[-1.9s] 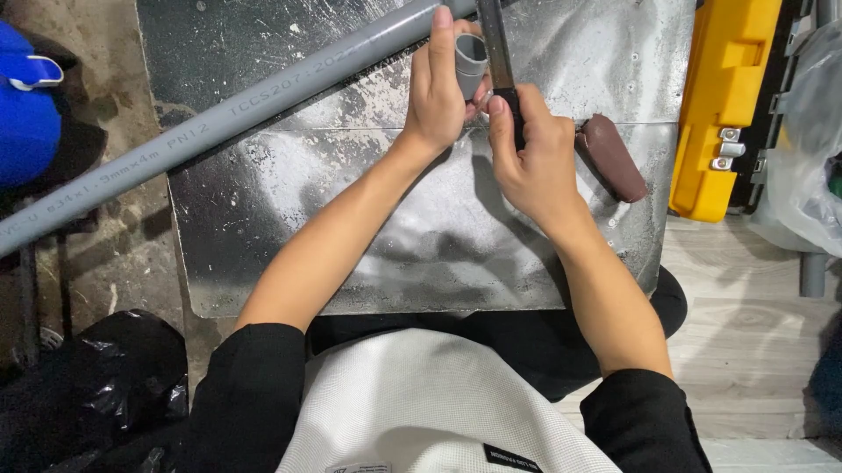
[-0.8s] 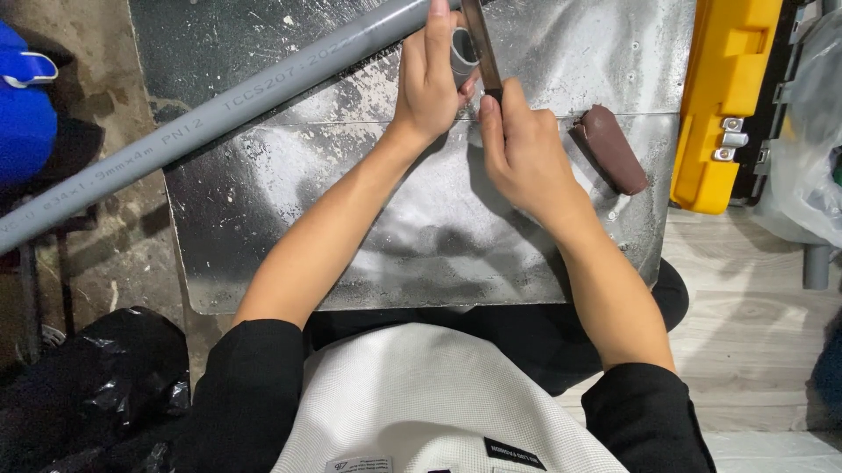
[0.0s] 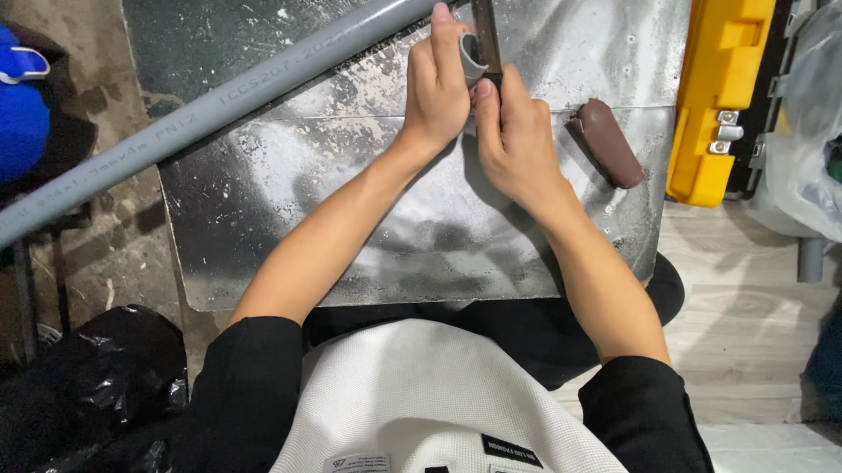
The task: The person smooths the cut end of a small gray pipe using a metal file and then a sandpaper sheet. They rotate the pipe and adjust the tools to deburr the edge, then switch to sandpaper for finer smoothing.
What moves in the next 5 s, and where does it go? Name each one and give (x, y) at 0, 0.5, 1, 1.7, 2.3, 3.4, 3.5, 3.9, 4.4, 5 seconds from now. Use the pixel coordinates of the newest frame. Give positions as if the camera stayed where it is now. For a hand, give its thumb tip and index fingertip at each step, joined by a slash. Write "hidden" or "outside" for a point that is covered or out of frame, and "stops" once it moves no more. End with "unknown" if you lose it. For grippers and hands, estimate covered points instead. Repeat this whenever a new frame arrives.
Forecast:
short gray pipe piece: (472, 58) (469, 57) (452, 40) (454, 40) (465, 50) (470, 64) (472, 65) (471, 55) (485, 69) (498, 76)
metal file with black handle: (487, 37) (482, 36) (474, 43) (476, 47) (546, 24) (547, 30) (548, 31) outside (730, 37) (671, 27)
rolled brown sandpaper: (609, 143) (609, 143) (609, 143) (609, 143) (609, 143) (609, 143) (609, 143) (609, 143) (621, 107) (565, 73)
left hand: (446, 15)/(475, 70) (444, 11)/(461, 77) (420, 3)/(467, 62) (429, 6)/(467, 56) outside/(487, 59) outside/(499, 65) (461, 2)/(501, 66) (457, 3)/(501, 59) (482, 15)/(513, 72) (503, 42)/(523, 80)
right hand: (484, 87)/(485, 104) (481, 88)/(480, 103) (472, 95)/(470, 106) (474, 94)/(473, 108) (533, 54)/(518, 77) (493, 74)/(515, 87) (483, 78)/(517, 88) (633, 41)/(677, 42) (612, 127)/(661, 122) (539, 91)/(594, 103)

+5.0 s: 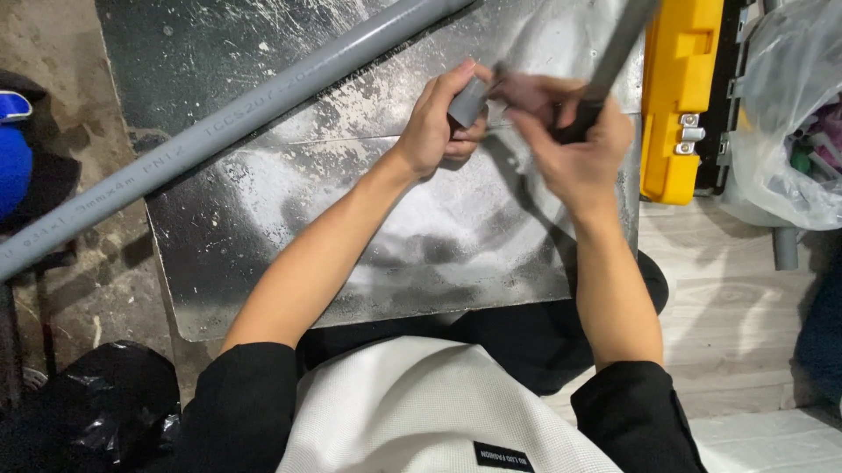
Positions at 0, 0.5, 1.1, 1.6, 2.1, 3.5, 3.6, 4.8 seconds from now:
short gray pipe piece: (468, 101) (462, 108) (464, 111) (472, 99) (467, 116) (473, 121) (470, 122) (469, 107)
metal file with black handle: (618, 53) (614, 71) (606, 61) (678, 57) (610, 69) (614, 62) (586, 64) (642, 47)
rolled brown sandpaper: (529, 96) (515, 117) (520, 103) (563, 91) (526, 128) (524, 121) (515, 127) (545, 98)
left hand: (470, 71)/(492, 103) (466, 76)/(490, 106) (468, 81)/(488, 109) (510, 111)/(500, 98) (468, 110)/(473, 102) (500, 129)/(477, 112) (496, 129)/(482, 110) (496, 109)/(477, 105)
right hand: (508, 113)/(558, 122) (495, 125)/(532, 139) (508, 111)/(557, 128) (553, 102)/(609, 118) (514, 139)/(573, 135) (518, 132)/(570, 131) (513, 134)/(565, 133) (536, 109)/(593, 120)

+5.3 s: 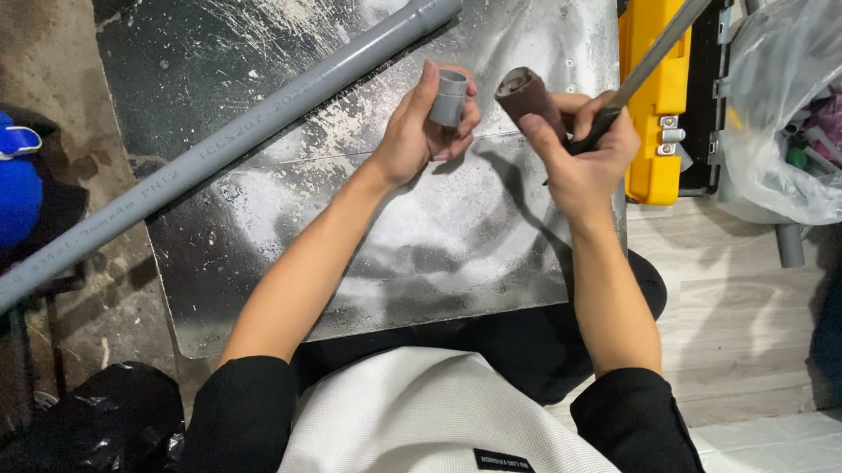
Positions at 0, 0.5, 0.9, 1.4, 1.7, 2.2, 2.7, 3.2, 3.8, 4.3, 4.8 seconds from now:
short gray pipe piece: (447, 99) (463, 118) (454, 113) (435, 104) (434, 91) (442, 112) (443, 110) (439, 113) (438, 114) (440, 116) (445, 117)
metal file with black handle: (650, 62) (621, 73) (629, 42) (584, 26) (602, 36) (452, 77) (454, 78) (452, 80) (451, 86) (454, 87) (459, 88)
rolled brown sandpaper: (531, 104) (505, 121) (530, 85) (522, 107) (530, 119) stops
left hand: (430, 71)/(473, 101) (450, 87)/(493, 121) (441, 79)/(471, 123) (415, 77)/(458, 93) (424, 80)/(454, 80) (438, 91)/(463, 93) (443, 96)/(457, 90) (442, 102)/(458, 96) (416, 93)/(457, 109) (417, 93)/(452, 141) (425, 94)/(457, 114)
right hand: (529, 117)/(575, 130) (501, 131)/(546, 154) (533, 97)/(572, 115) (517, 115)/(556, 116) (545, 129)/(530, 135) (466, 150)/(456, 144) (465, 148)/(456, 145) (463, 149)/(454, 152) (462, 152)/(457, 169) (461, 151)/(457, 170) (465, 146)/(467, 175)

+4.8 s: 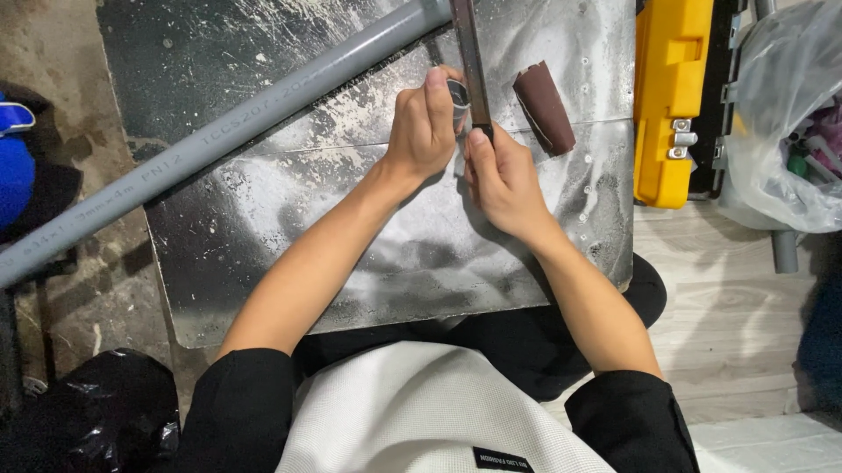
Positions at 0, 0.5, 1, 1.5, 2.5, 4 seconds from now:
left hand: (439, 76)/(469, 99) (439, 72)/(466, 125) (438, 70)/(473, 101) (419, 64)/(460, 89) (438, 73)/(474, 91) (429, 65)/(471, 96)
right hand: (477, 132)/(477, 162) (476, 133)/(472, 159) (497, 121)/(467, 146) (481, 124)/(484, 121) (474, 129)/(464, 133) (470, 133)/(458, 141)

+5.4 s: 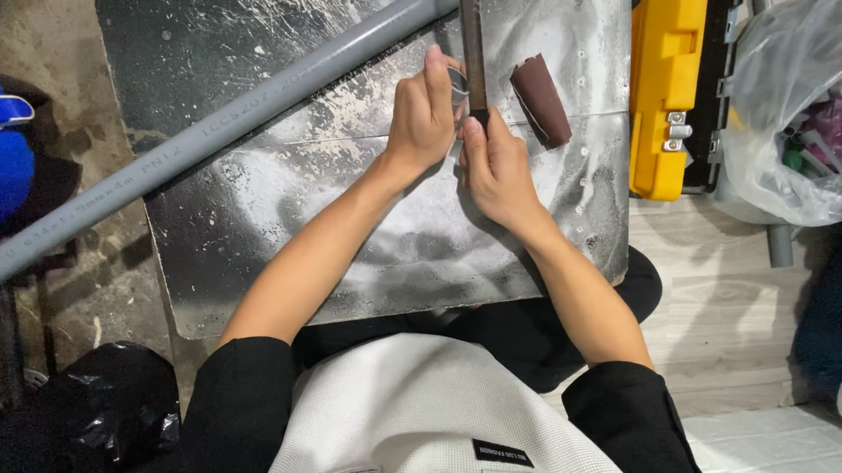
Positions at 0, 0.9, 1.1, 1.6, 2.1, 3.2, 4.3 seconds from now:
short gray pipe piece: (458, 89) (442, 75) (441, 71) (457, 86) (443, 72) (455, 82) (437, 53)
metal file with black handle: (475, 59) (462, 73) (461, 73) (473, 65) (461, 64) (472, 60) (448, 37)
left hand: (439, 58)/(474, 92) (419, 42)/(459, 87) (416, 33)/(457, 58) (440, 54)/(463, 99) (416, 40)/(459, 80) (435, 49)/(471, 81) (415, 30)/(446, 46)
right hand: (471, 123)/(462, 135) (463, 131)/(458, 151) (463, 134)/(459, 150) (471, 119)/(467, 137) (462, 123)/(459, 140) (466, 118)/(460, 133) (459, 90)/(455, 119)

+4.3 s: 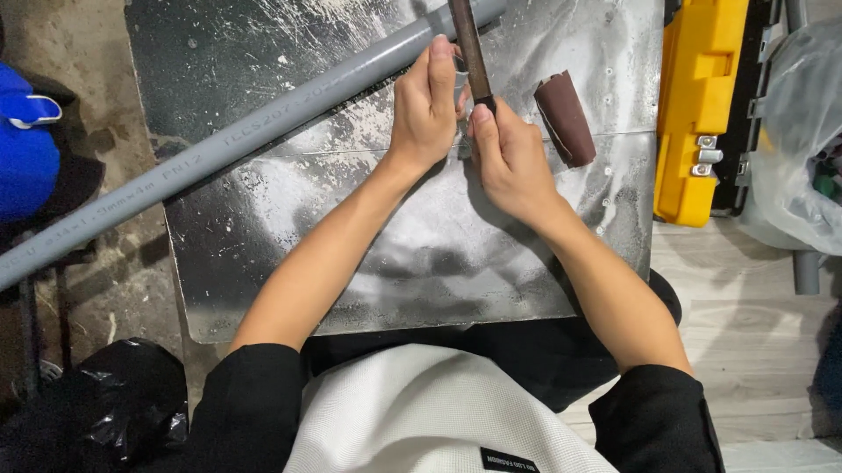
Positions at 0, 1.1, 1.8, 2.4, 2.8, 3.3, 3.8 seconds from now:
short gray pipe piece: (460, 71) (437, 57) (446, 64) (452, 82) stops
metal file with black handle: (472, 55) (454, 55) (503, 59) (475, 58) (472, 63) stops
left hand: (441, 48)/(470, 64) (412, 28)/(441, 60) (423, 43)/(458, 61) (425, 50)/(475, 70) (427, 53)/(476, 68) (427, 52)/(473, 66) (430, 52)/(472, 63)
right hand: (481, 109)/(475, 136) (474, 121)/(483, 153) (520, 105)/(529, 147) (482, 117)/(472, 131) (481, 122)/(470, 135) (480, 121)/(468, 137) (474, 124)/(469, 142)

